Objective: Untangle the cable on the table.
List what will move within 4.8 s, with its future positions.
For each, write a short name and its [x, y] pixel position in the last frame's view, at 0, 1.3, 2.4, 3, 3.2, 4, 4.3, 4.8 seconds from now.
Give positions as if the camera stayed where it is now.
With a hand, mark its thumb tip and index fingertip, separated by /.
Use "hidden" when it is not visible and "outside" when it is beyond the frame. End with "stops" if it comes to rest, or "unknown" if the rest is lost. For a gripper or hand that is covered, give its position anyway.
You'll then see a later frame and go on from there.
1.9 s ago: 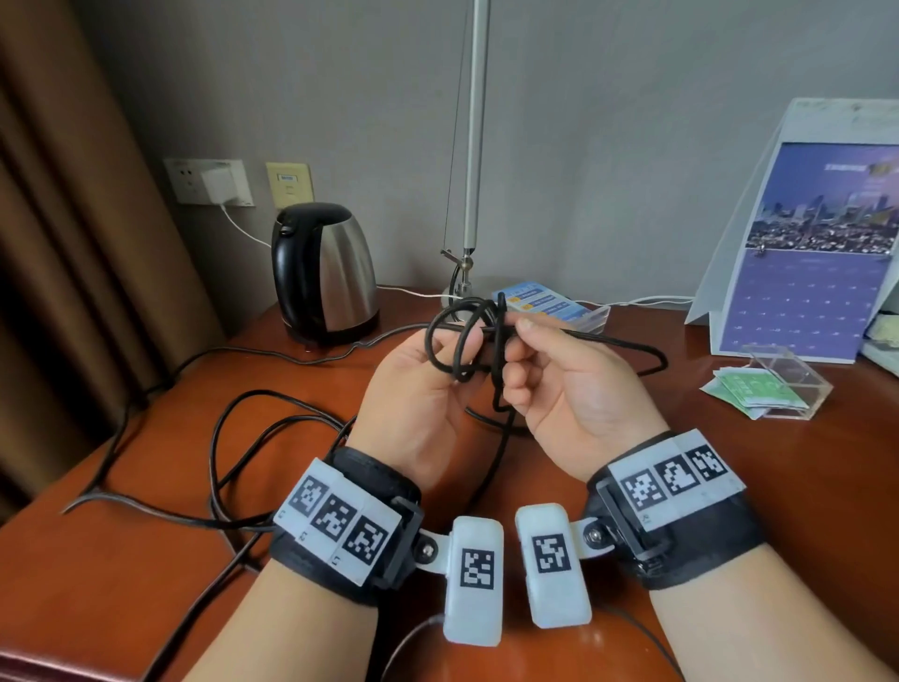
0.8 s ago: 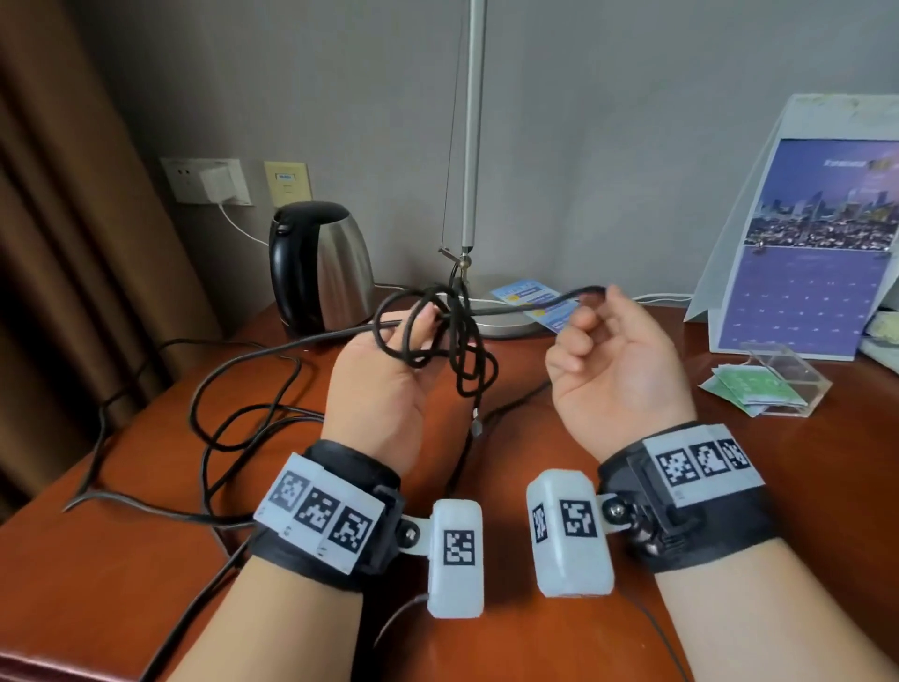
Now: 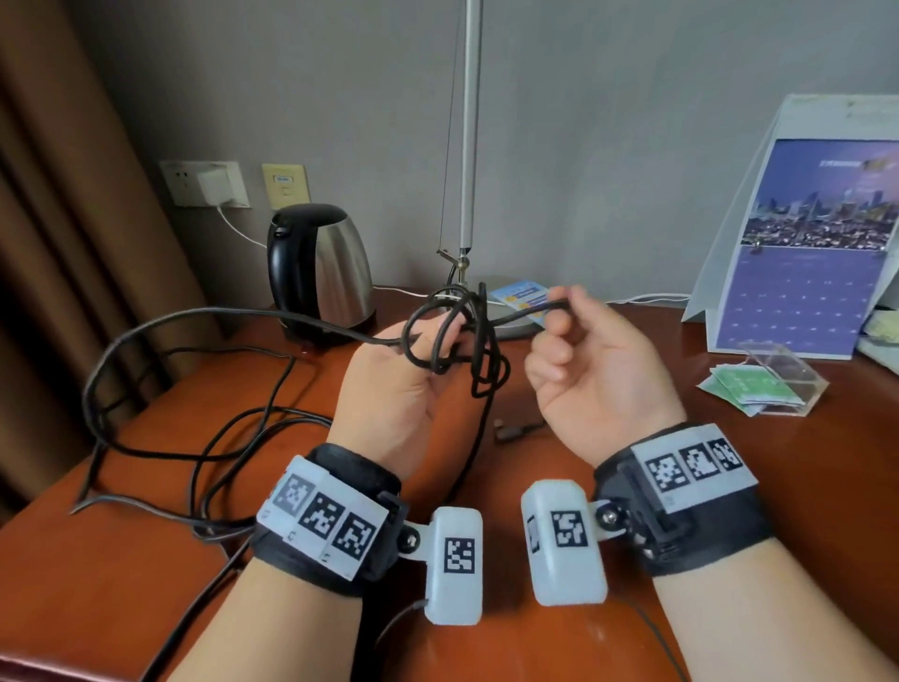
black cable: [461, 335] [469, 343] [460, 336] [551, 300] [533, 257] [500, 167] [489, 182] [480, 226]
left hand: [472, 324]/[481, 323] [475, 340]/[498, 338] [496, 326]/[495, 339] [256, 256]/[293, 275] [273, 228]/[322, 275] [458, 152]/[439, 194] [429, 185]/[455, 175] [526, 276]/[506, 224]
right hand: [568, 291]/[555, 298] [503, 327]/[501, 324] [457, 387]/[457, 353] [554, 303]/[541, 286] [559, 247]/[567, 244] [508, 70]/[465, 83] [533, 259]/[449, 168] [503, 207]/[477, 232]

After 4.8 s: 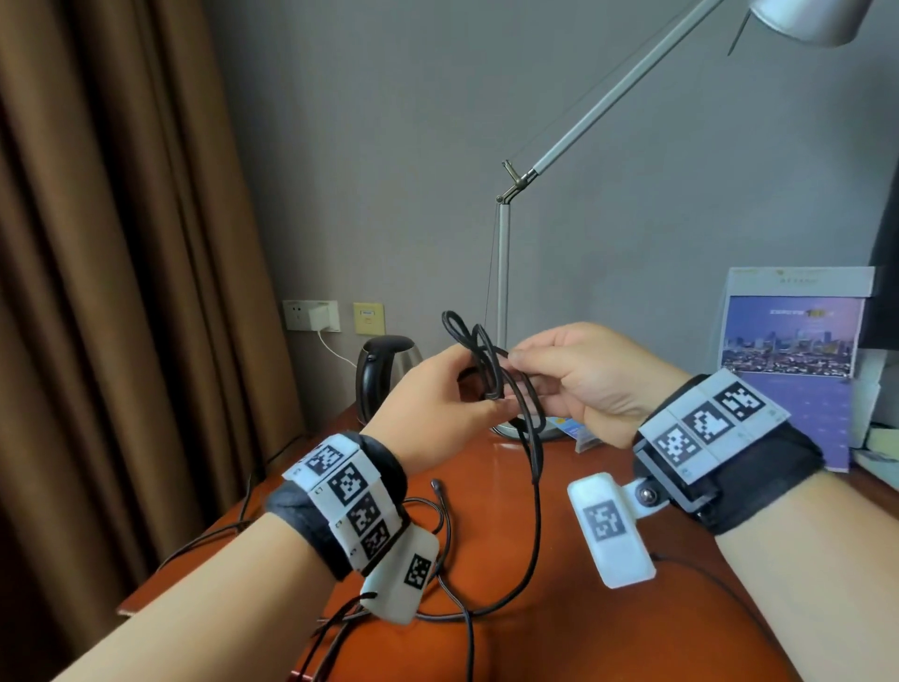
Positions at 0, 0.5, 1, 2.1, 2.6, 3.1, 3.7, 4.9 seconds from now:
black cable: [494, 373] [492, 389] [436, 401] [451, 405] [430, 398] [458, 404] [435, 411] [415, 409]
left hand: [519, 400]/[509, 371] [507, 389]/[501, 393] [438, 387]/[437, 397] [457, 398]/[443, 416] [434, 387]/[425, 407] [467, 389]/[461, 406] [443, 403]/[433, 425] [421, 401]/[411, 411]
right hand: [506, 363]/[493, 376] [489, 371]/[494, 381] [600, 335]/[593, 329] [521, 397]/[512, 383] [595, 326]/[591, 350] [483, 388]/[491, 408] [531, 399]/[525, 371] [560, 339]/[561, 362]

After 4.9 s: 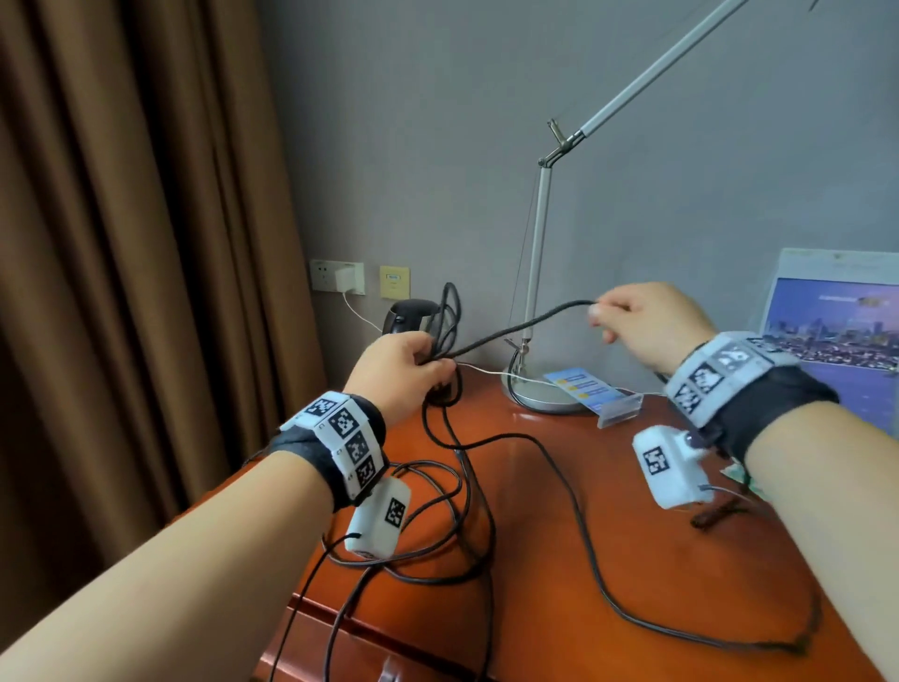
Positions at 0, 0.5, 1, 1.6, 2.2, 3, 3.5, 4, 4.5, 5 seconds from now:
black cable: [447, 368] [493, 366] [465, 379] [418, 387] [435, 383] [428, 380] [442, 349] [456, 326] [477, 342] [478, 358]
left hand: [453, 362]/[443, 371] [503, 361]/[490, 376] [473, 375]/[462, 386] [423, 381]/[415, 388] [436, 367]/[439, 365] [417, 353]/[420, 353] [425, 314]/[420, 325] [448, 301]/[452, 308] [469, 301]/[481, 324] [479, 321]/[485, 354]
right hand: [600, 308]/[600, 331] [518, 359]/[518, 375] [600, 377]/[595, 363] [639, 356]/[635, 367] [576, 301]/[581, 328] [552, 307]/[558, 332] [548, 367]/[552, 367] [536, 355]/[529, 376] [533, 347]/[513, 350] [498, 349]/[496, 370]

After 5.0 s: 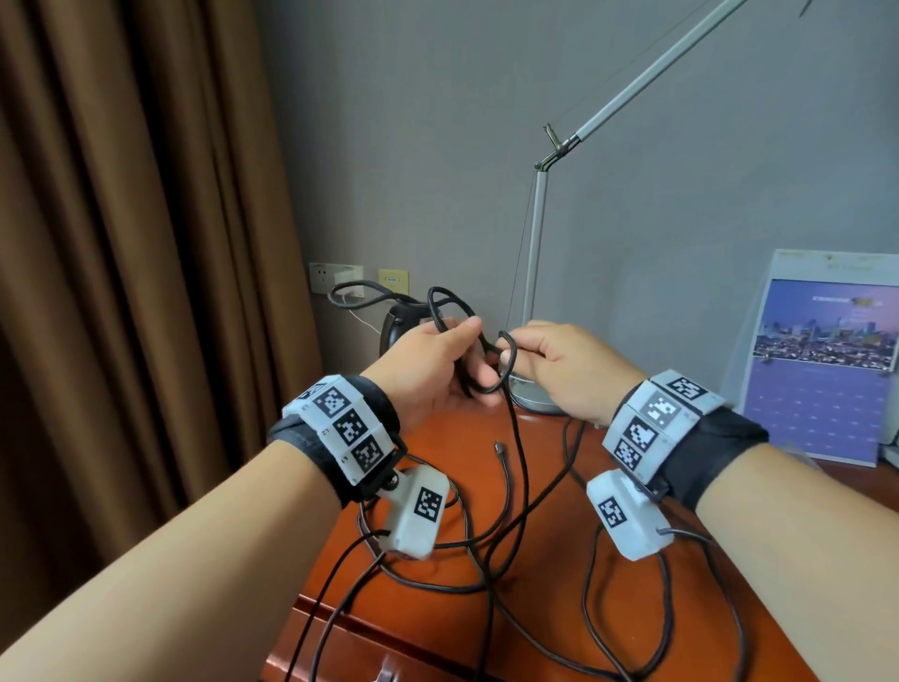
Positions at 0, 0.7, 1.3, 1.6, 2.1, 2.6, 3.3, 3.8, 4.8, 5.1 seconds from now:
black cable: [475, 359] [488, 360] [492, 354] [492, 349] [489, 361] [481, 363] [490, 379] [501, 371] [506, 372] [513, 372]
left hand: [476, 322]/[482, 355] [508, 364]/[500, 372] [509, 356]/[499, 368] [513, 351]/[504, 364] [511, 377]/[499, 390] [509, 359]/[497, 383] [507, 355]/[505, 386] [518, 346]/[519, 378] [514, 326]/[509, 359] [529, 338]/[530, 365]
right hand: [494, 350]/[492, 371] [495, 345]/[499, 359] [493, 331]/[503, 346] [513, 293]/[512, 305] [540, 191]/[548, 194] [513, 336]/[504, 347] [486, 340]/[504, 380] [510, 222]/[525, 257] [495, 334]/[496, 334] [518, 315]/[510, 328]

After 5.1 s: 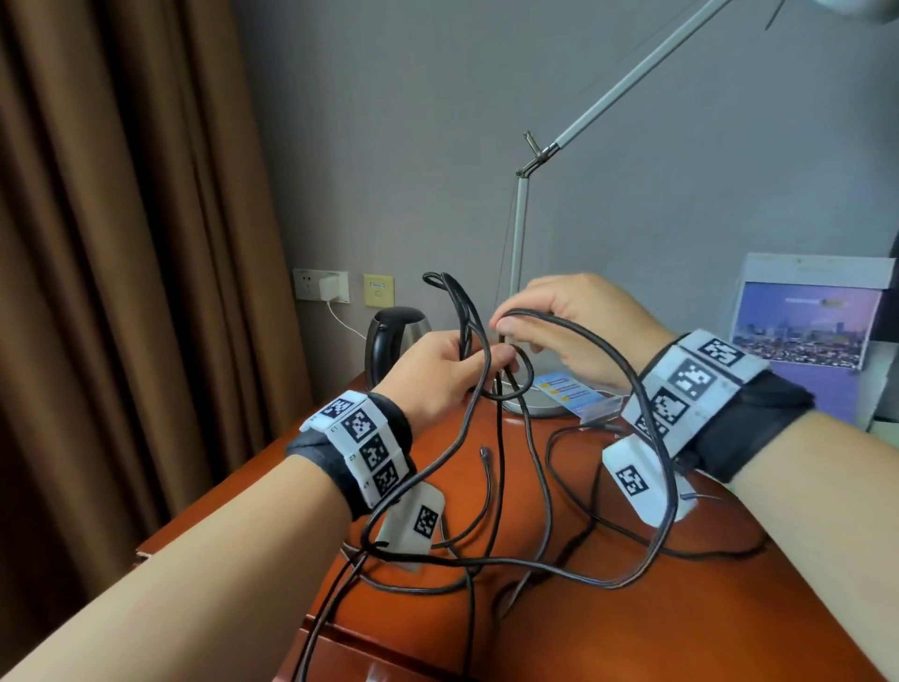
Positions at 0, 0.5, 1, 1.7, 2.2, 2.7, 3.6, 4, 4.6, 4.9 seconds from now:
black cable: [494, 377] [499, 384] [488, 385] [478, 385] [481, 393] [474, 396] [461, 392] [470, 385] [433, 381] [464, 363]
left hand: [509, 343]/[511, 369] [508, 372]/[514, 373] [504, 362]/[497, 376] [483, 366]/[483, 366] [477, 382]/[479, 391] [488, 381]/[492, 381] [482, 388]/[473, 401] [492, 367]/[484, 382] [446, 354]/[443, 368] [486, 341]/[486, 355]
right hand: [498, 320]/[491, 333] [509, 327]/[502, 330] [516, 349]/[509, 358] [555, 356]/[550, 353] [548, 350]/[526, 359] [485, 317]/[504, 334] [651, 182]/[660, 207] [489, 374]/[488, 363] [681, 236]/[665, 252] [524, 347]/[513, 317]

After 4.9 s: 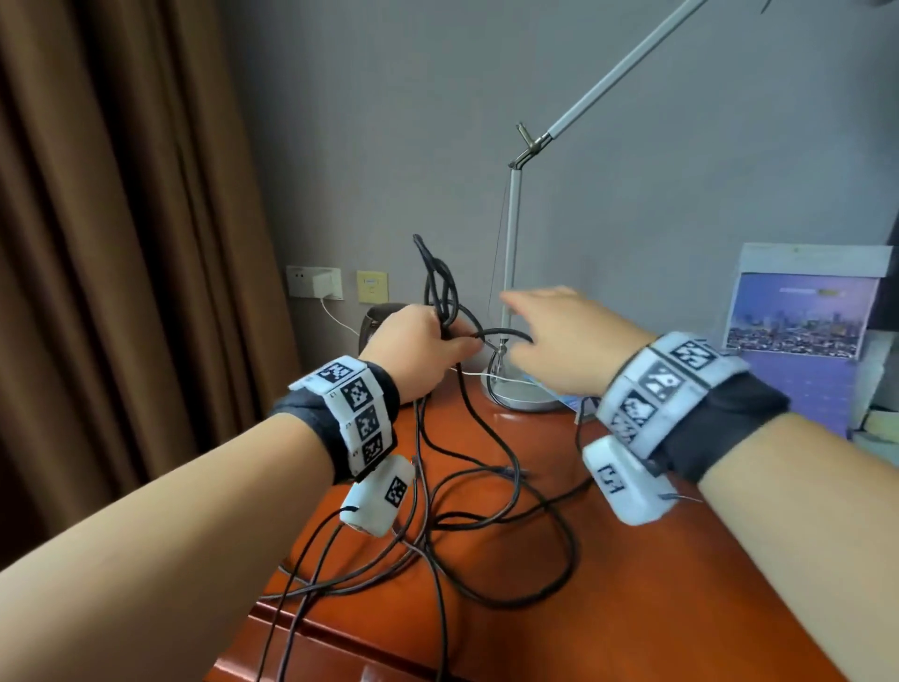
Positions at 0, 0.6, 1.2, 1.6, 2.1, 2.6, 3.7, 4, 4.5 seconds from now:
black cable: [455, 360] [444, 361] [466, 361] [441, 360] [472, 362] [469, 359] [483, 375] [446, 380] [435, 390]
left hand: [477, 337]/[476, 351] [453, 336]/[447, 329] [481, 334]/[473, 355] [447, 338]/[442, 358] [481, 336]/[483, 352] [481, 344]/[485, 356] [488, 355]/[497, 349] [445, 374]/[452, 363] [436, 373]/[451, 372]
right hand: [516, 342]/[505, 312] [622, 203]/[604, 226] [495, 314]/[499, 290] [617, 276]/[605, 291] [518, 314]/[522, 332] [623, 341]/[613, 306] [499, 370]/[504, 374] [577, 226]/[571, 260] [624, 350]/[618, 344]

